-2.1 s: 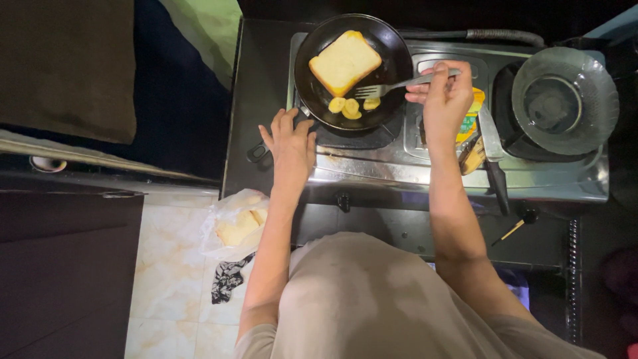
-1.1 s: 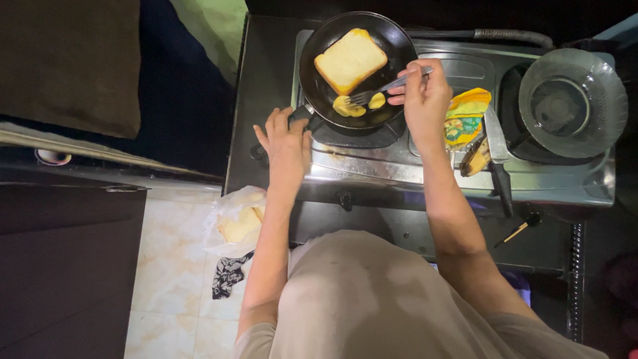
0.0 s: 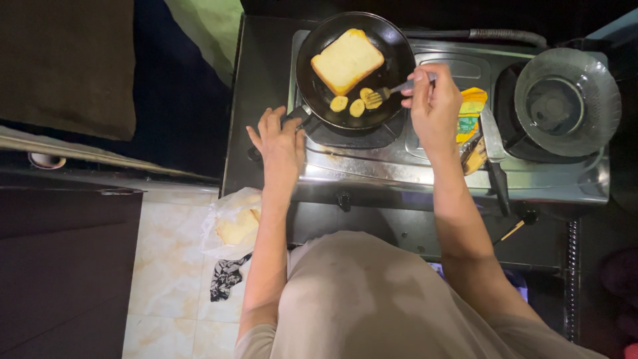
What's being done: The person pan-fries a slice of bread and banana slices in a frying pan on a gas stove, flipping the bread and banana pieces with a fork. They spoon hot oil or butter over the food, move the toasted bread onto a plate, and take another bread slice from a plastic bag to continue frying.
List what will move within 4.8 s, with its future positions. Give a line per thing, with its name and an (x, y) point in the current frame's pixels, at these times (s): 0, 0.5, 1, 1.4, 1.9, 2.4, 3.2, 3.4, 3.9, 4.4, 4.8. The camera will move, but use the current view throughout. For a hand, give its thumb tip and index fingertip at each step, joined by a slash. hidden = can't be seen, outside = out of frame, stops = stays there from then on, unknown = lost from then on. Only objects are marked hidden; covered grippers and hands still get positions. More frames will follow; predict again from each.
metal fork: (399, 89) (396, 82) (392, 85) (390, 86) (374, 76) (376, 80) (396, 91) (399, 87) (368, 95) (398, 98) (393, 93)
banana slice: (357, 108) (357, 108) (357, 108) (338, 119) (345, 115) (345, 115) (345, 115) (345, 115) (345, 115) (345, 115) (341, 112)
right hand: (418, 73)/(416, 72) (414, 69)/(411, 68) (414, 64)/(411, 66) (421, 61)/(418, 63) (396, 58)/(392, 57) (398, 59)/(393, 60) (419, 66)/(416, 68) (424, 61)/(420, 64) (380, 85)/(379, 82) (423, 82)/(419, 77) (426, 78)/(421, 76)

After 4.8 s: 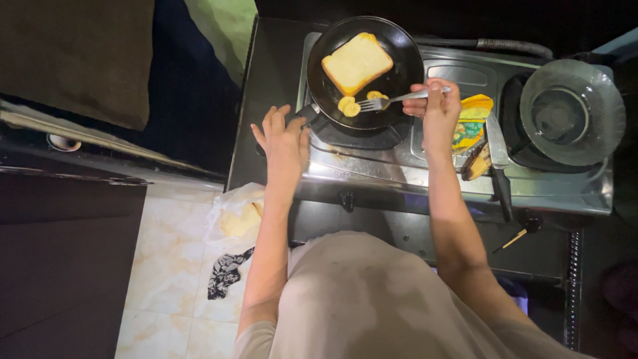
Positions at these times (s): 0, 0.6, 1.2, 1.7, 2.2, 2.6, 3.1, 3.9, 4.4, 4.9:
metal fork: (403, 97) (396, 90) (409, 85) (400, 82) (405, 82) (388, 94) (378, 92) (391, 94) (405, 75) (373, 48)
banana slice: (346, 103) (347, 105) (322, 71) stops
banana slice: (351, 110) (336, 66) stops
banana slice: (374, 96) (374, 96) (374, 96) (390, 81) (398, 71) (350, 50) stops
left hand: (306, 135)/(304, 122) (306, 135)/(304, 122) (305, 133)/(304, 120) (308, 133)/(306, 120) (307, 135)/(304, 124) (307, 137)/(305, 123) (304, 135)/(302, 121) (307, 142)/(304, 127) (313, 146)/(310, 131) (326, 153)/(324, 135)
right hand: (436, 83)/(431, 82) (426, 75)/(420, 71) (431, 73)/(427, 70) (419, 73)/(416, 71) (422, 81)/(420, 80) (405, 89)/(402, 88) (401, 88)/(396, 87) (412, 90)/(407, 90) (435, 76)/(425, 75) (396, 54)/(385, 52)

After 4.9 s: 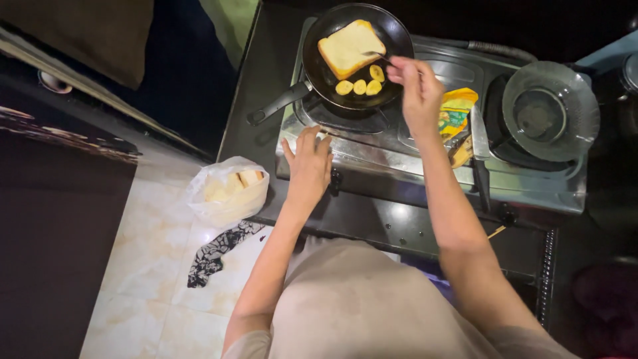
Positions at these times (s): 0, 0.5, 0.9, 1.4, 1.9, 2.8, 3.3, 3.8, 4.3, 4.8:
metal fork: (387, 59) (388, 61) (407, 56) (406, 114) (413, 161) (415, 175) (397, 172) (389, 154) (392, 154) (382, 150)
left hand: (329, 157)/(329, 140) (321, 159)/(318, 140) (321, 169)/(321, 152) (321, 177)/(319, 161) (339, 188)/(335, 187) (335, 196)/(336, 190) (336, 197)/(335, 192) (335, 200)/(335, 195) (330, 198)/(330, 193) (330, 197)/(329, 191)
right hand: (409, 67)/(398, 63) (410, 70)/(400, 71) (441, 55)/(430, 52) (462, 117)/(453, 111) (465, 165)/(457, 154) (460, 183)/(451, 173) (438, 180)/(431, 172) (427, 154)/(424, 150) (417, 158)/(436, 149) (415, 157)/(423, 149)

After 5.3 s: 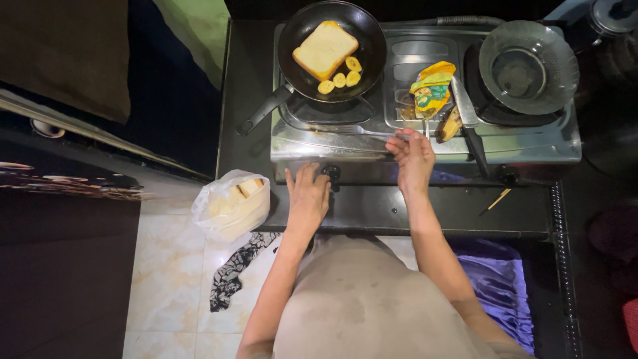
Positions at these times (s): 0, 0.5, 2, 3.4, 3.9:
metal fork: (375, 133) (399, 114) (373, 69) (354, 57) (371, 57)
slice of white bread: (325, 50) (325, 50) (325, 50) (329, 70) (321, 51)
right hand: (416, 133)/(407, 131) (435, 118)/(426, 112) (401, 60)/(389, 60) (387, 40)/(374, 43) (409, 55)/(398, 55)

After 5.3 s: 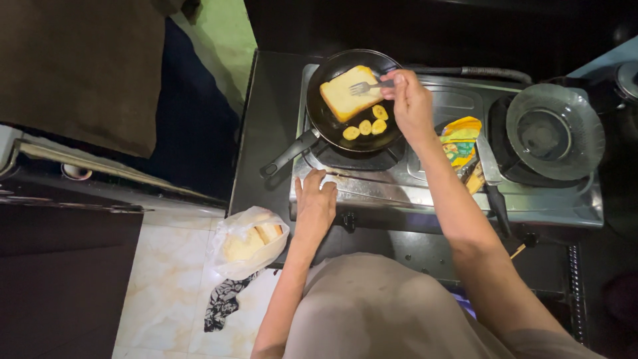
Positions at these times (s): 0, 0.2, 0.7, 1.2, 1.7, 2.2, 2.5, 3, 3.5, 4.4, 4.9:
metal fork: (377, 86) (381, 83) (376, 92) (367, 95) (384, 79) (373, 82) (375, 95) (395, 87) (396, 87) (400, 91) (361, 111)
slice of white bread: (352, 93) (354, 93) (362, 89) (350, 97) (350, 98) (349, 98) (341, 97) (332, 88) stops
plastic bag of bread slices: (251, 242) (251, 242) (251, 242) (251, 242) (251, 242) (251, 242) (251, 242) (251, 242) (251, 242) (251, 242) (232, 216)
left hand: (334, 192)/(333, 186) (334, 191)/(332, 187) (331, 191)/(329, 187) (332, 192)/(330, 188) (332, 193)/(331, 188) (332, 192)/(331, 189) (332, 192)/(330, 190) (331, 193)/(329, 190) (331, 195)/(330, 190) (324, 192)/(320, 178) (286, 224)/(273, 210)
right hand: (399, 75)/(390, 77) (397, 80)/(390, 79) (388, 84)/(382, 85) (385, 82)/(378, 85) (400, 69)/(392, 70) (407, 65)/(396, 69) (397, 82)/(395, 80) (421, 75)/(420, 74) (421, 73)/(419, 72) (432, 85)/(432, 80) (393, 102)/(392, 95)

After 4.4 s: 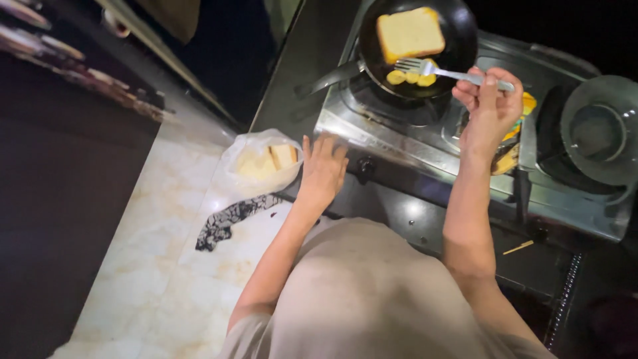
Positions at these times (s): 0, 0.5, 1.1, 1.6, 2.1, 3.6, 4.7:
metal fork: (454, 75) (410, 85) (269, 152) (262, 149) (303, 150) (293, 153) hidden
plastic bag of bread slices: (261, 165) (254, 160) (234, 163) (235, 161) (265, 163) (274, 162) (279, 160)
left hand: (345, 161)/(344, 147) (300, 185)/(290, 167) (279, 203)/(280, 182) (242, 176)/(237, 152) (262, 173)/(202, 138) (254, 164)/(252, 161) (275, 169)/(246, 170)
right hand: (491, 76)/(492, 70) (448, 83)/(448, 76) (290, 160)/(279, 153) (277, 154)/(272, 147) (311, 149)/(308, 143) (306, 162)/(301, 155) (296, 144)/(291, 129)

